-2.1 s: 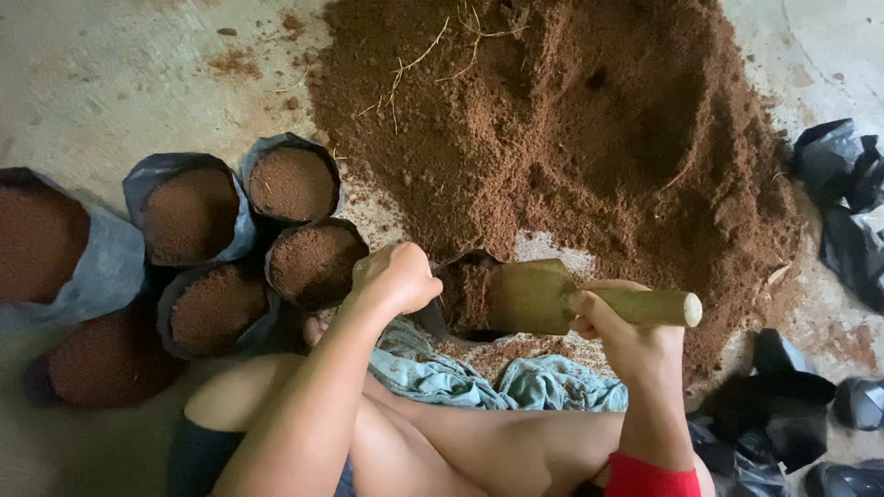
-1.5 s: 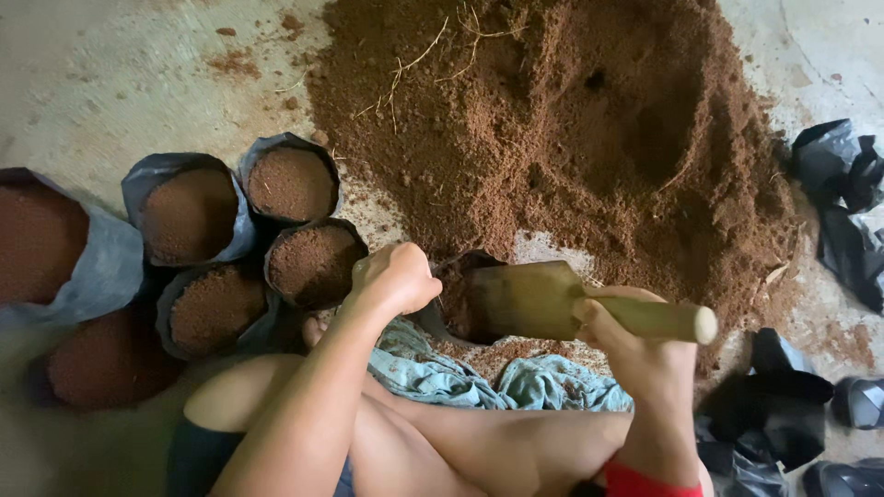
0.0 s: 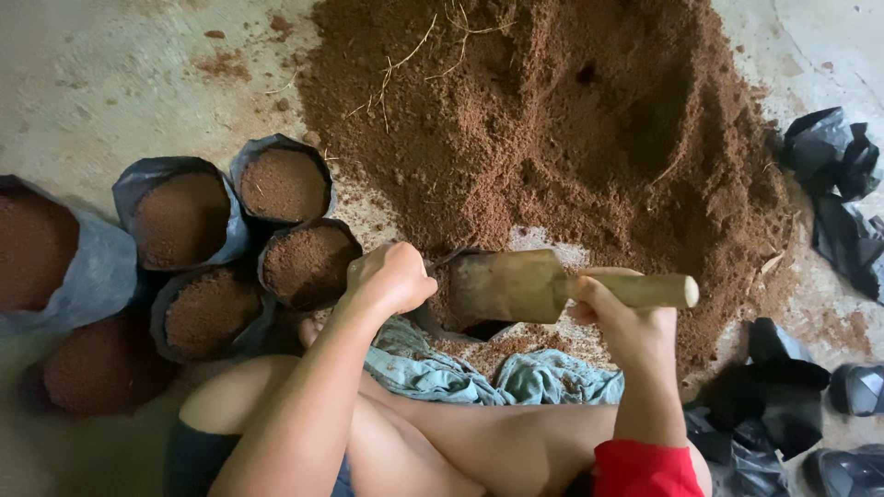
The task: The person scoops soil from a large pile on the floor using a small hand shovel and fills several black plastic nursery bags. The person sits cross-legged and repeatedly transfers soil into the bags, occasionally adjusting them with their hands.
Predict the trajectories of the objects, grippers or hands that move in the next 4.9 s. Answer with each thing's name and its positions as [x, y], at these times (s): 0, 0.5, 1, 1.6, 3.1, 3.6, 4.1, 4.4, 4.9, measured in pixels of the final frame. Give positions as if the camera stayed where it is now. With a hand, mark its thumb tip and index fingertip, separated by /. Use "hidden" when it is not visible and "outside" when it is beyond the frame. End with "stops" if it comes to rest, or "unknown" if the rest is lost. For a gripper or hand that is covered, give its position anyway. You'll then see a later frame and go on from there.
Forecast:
hand shovel with wooden handle: [564, 287] [611, 288] [642, 254] [599, 250] [561, 292] [565, 293] [580, 297] [557, 293] [571, 293]
right hand: [578, 283]/[581, 276] [651, 284]/[651, 275] [659, 254]/[667, 254] [611, 246]/[619, 243] [572, 285]/[580, 279] [573, 292]/[575, 278] [587, 299]/[590, 283] [563, 287]/[566, 275] [580, 292]/[581, 280]

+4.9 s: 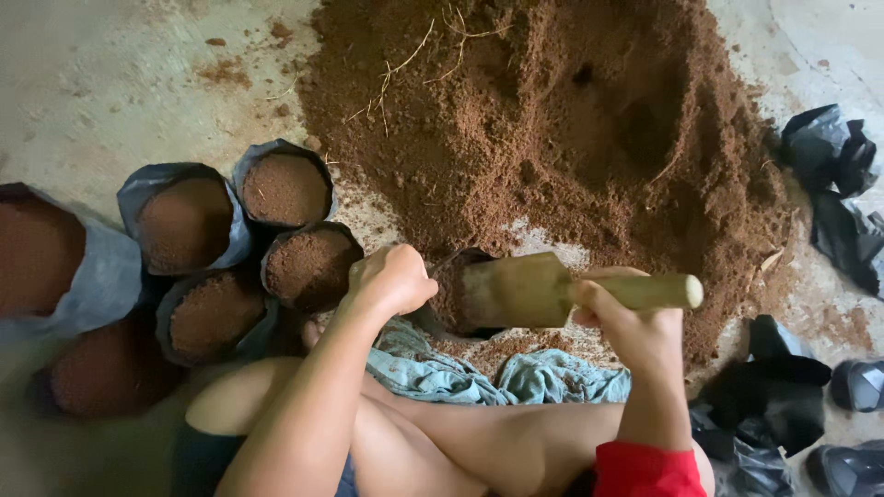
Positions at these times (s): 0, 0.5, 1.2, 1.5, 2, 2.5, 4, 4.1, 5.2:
hand shovel with wooden handle: [570, 290] [618, 276] [597, 221] [587, 240] [581, 244] [610, 272] [557, 298] [566, 293] [582, 287]
right hand: [580, 289]/[581, 278] [669, 278]/[663, 271] [594, 230]/[611, 221] [599, 236]/[607, 233] [604, 246]/[608, 248] [661, 262]/[652, 261] [560, 297]/[560, 284] [572, 289]/[580, 279] [619, 280]/[623, 272]

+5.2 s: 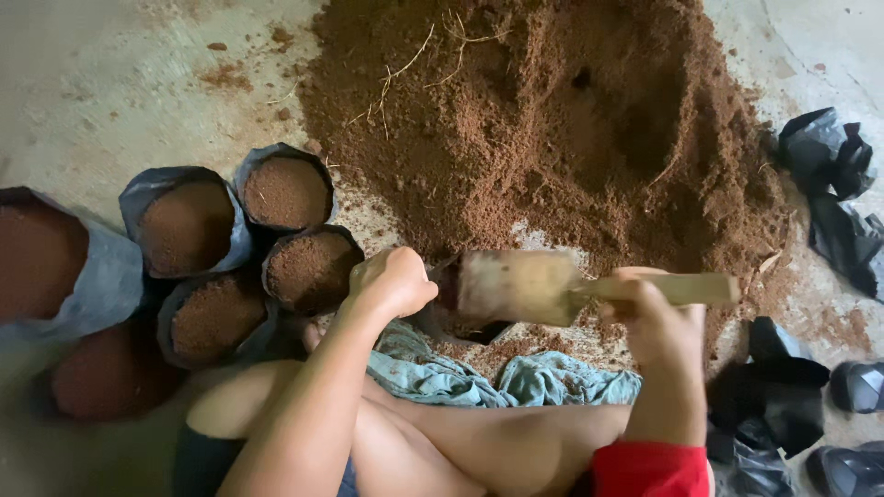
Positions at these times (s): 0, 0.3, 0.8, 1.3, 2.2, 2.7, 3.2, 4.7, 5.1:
hand shovel with wooden handle: [580, 289] [623, 278] [588, 274] [574, 266] [582, 300] [585, 300] [587, 298] [543, 285] [616, 275]
black plastic nursery bag: [456, 301] [471, 299] [473, 298] [474, 298] [464, 300] [459, 300] [460, 300] [470, 302] [475, 300]
left hand: [425, 286]/[414, 301] [426, 289]/[417, 305] [429, 288]/[419, 307] [432, 289]/[423, 308] [432, 288]/[419, 292] [431, 286]/[419, 300] [429, 286]/[419, 298] [457, 259]/[427, 255] [460, 275]/[459, 260]
right hand: [616, 282]/[620, 273] [647, 275]/[657, 276] [602, 265]/[617, 273] [590, 261]/[597, 265] [587, 302]/[594, 290] [595, 304]/[606, 287] [613, 290]/[615, 283] [568, 280]/[567, 271] [650, 270]/[657, 278]

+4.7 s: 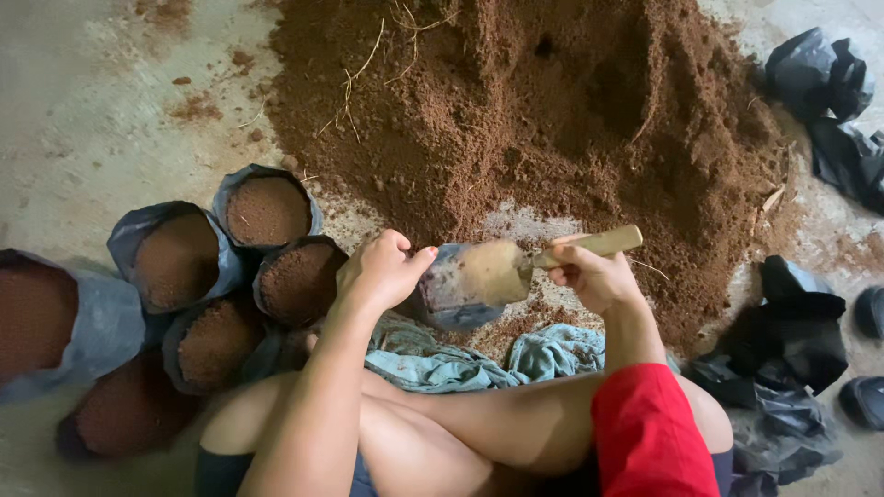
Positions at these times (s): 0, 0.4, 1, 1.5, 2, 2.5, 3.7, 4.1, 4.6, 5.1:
hand shovel with wooden handle: [530, 261] [604, 239] [591, 239] [553, 231] [589, 218] [592, 265] [562, 258] [533, 251] [561, 235] [597, 259]
left hand: [432, 250]/[407, 250] [446, 264]/[443, 250] [498, 330]/[487, 313] [501, 316]/[497, 327] [431, 256]/[414, 273] [419, 277]/[413, 298] [411, 277]/[412, 293] [411, 276]/[414, 293] [413, 275]/[413, 297] [412, 274]/[407, 292]
right hand: [553, 251]/[552, 243] [637, 228]/[645, 235] [605, 233]/[615, 237] [567, 226]/[571, 226] [616, 217]/[620, 219] [636, 260]/[637, 252] [579, 247]/[594, 255] [550, 247]/[551, 247] [586, 234]/[588, 240] [639, 251]/[639, 251]

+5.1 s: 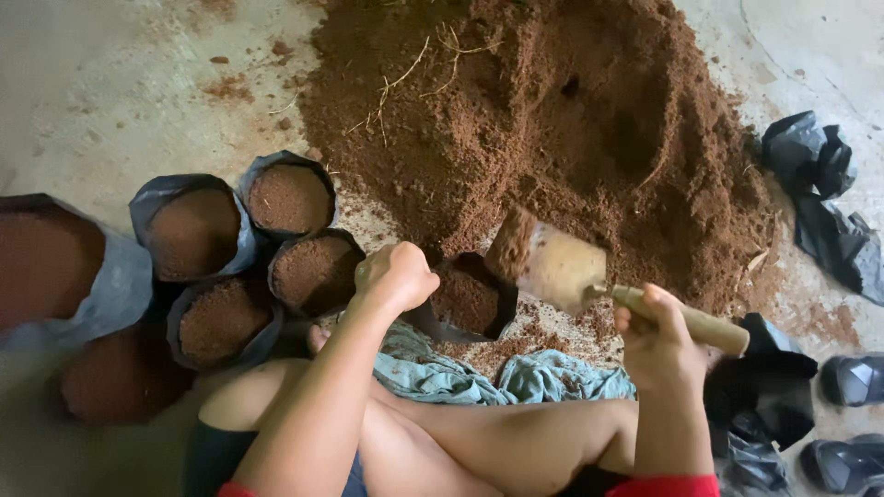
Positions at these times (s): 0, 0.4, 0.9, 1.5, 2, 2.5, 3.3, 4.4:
hand shovel with wooden handle: [605, 290] [586, 309] [567, 308] [538, 304] [542, 307] [559, 304] [560, 285] [523, 284]
black plastic nursery bag: [466, 298] [463, 300] [457, 301] [459, 303] [460, 303] [459, 300] [469, 298] [461, 224]
left hand: [430, 279]/[423, 296] [423, 281]/[415, 293] [427, 282]/[424, 296] [434, 271]/[429, 293] [432, 272]/[425, 296] [437, 272]/[434, 297] [437, 285]/[415, 283] [406, 238]/[392, 274]
right hand: [647, 288]/[645, 288] [598, 338]/[603, 319] [602, 310]/[604, 302] [572, 299]/[572, 292] [574, 299]/[576, 293] [594, 297]/[594, 292] [579, 287]/[574, 300] [521, 215]/[528, 213]

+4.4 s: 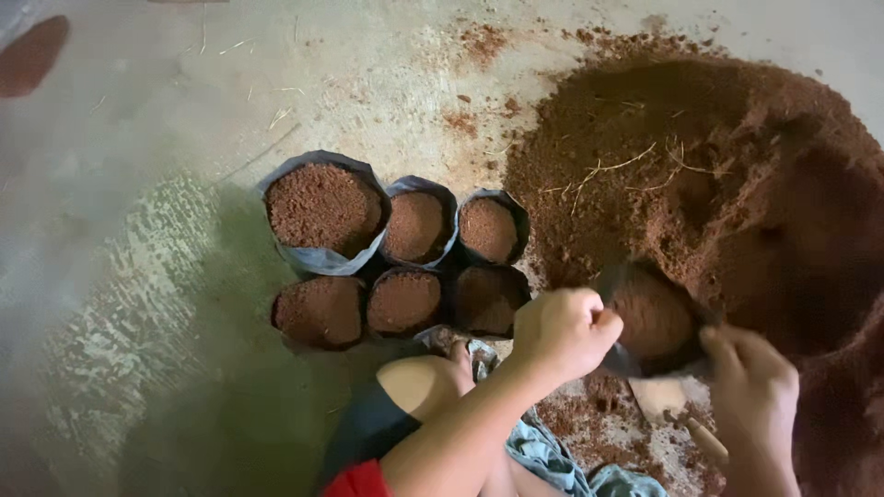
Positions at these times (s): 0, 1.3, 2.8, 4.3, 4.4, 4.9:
black plastic nursery bag: [653, 320] [414, 208] hidden [427, 211] stops
black plastic nursery bag: outside outside outside [659, 367] [667, 374] [658, 398]
left hand: [607, 314]/[586, 340] [452, 249]/[476, 261] [550, 311]/[539, 325] [614, 344]/[598, 312] [608, 346]/[600, 315] [611, 362]/[617, 337]
right hand: [710, 334]/[710, 334] [462, 160]/[462, 159] outside [647, 405]/[662, 396] [652, 422]/[670, 385] [645, 410]/[658, 379]

